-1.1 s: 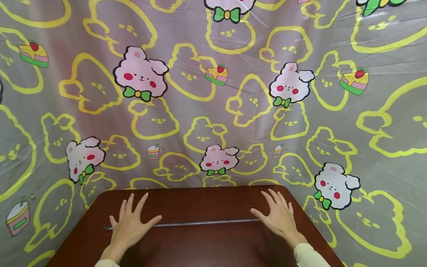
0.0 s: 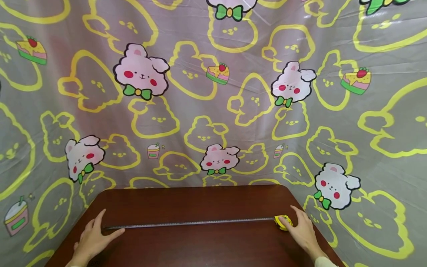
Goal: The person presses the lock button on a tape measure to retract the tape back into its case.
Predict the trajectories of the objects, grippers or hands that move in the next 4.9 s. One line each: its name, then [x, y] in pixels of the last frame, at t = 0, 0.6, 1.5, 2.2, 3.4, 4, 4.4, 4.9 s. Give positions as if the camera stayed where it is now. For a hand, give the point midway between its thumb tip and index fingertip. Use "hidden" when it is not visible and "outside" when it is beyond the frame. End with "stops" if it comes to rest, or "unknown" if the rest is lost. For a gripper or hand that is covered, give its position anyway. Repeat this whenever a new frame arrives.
yellow tape measure: [283, 222] [283, 222] [283, 219] [289, 215] [297, 202] [300, 196] stops
left hand: [112, 220] [106, 229] [109, 227] [107, 216] [101, 203] [101, 201] [101, 201] [100, 204]
right hand: [286, 213] [284, 218] [281, 220] [286, 215] [291, 201] [294, 195] stops

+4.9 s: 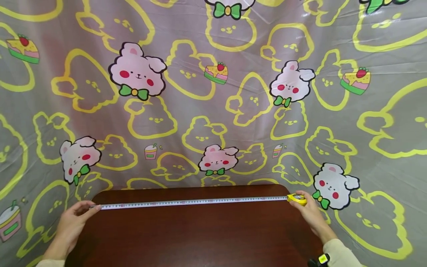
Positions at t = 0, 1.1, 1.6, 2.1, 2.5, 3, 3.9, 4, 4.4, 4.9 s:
yellow tape measure: [298, 199] [287, 199] [282, 198] [279, 199] [277, 199] [275, 201] [269, 202] [268, 203] [266, 202] [261, 202]
left hand: [97, 207] [101, 207] [105, 204] [105, 206] [108, 205] [112, 205] [123, 205] [125, 204] stops
right hand: [293, 197] [283, 198] [278, 197] [275, 197] [272, 198] [270, 199] [264, 202] [264, 202] [261, 202] [256, 201]

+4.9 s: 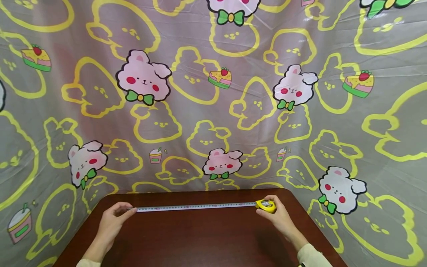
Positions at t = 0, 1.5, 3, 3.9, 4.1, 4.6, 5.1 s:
yellow tape measure: [266, 205] [253, 209] [245, 211] [238, 212] [236, 213] [233, 214] [230, 216]
left hand: [133, 208] [144, 209] [154, 212] [162, 212] [163, 213] [169, 213] [174, 216]
right hand: [261, 205] [247, 210] [239, 211] [233, 213] [232, 213] [228, 215] [224, 216]

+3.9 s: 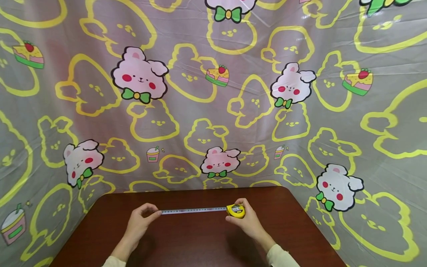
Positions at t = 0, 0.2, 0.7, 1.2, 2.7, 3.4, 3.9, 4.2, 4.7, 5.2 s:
yellow tape measure: [236, 211] [234, 211] [231, 213] [228, 214] [216, 220] [211, 221] [209, 222] stops
left hand: [159, 212] [161, 212] [166, 212] [172, 215] [185, 220] [194, 219] [196, 219] stops
right hand: [231, 211] [230, 212] [226, 214] [222, 215] [210, 221] [205, 223] [204, 223] [203, 224] stops

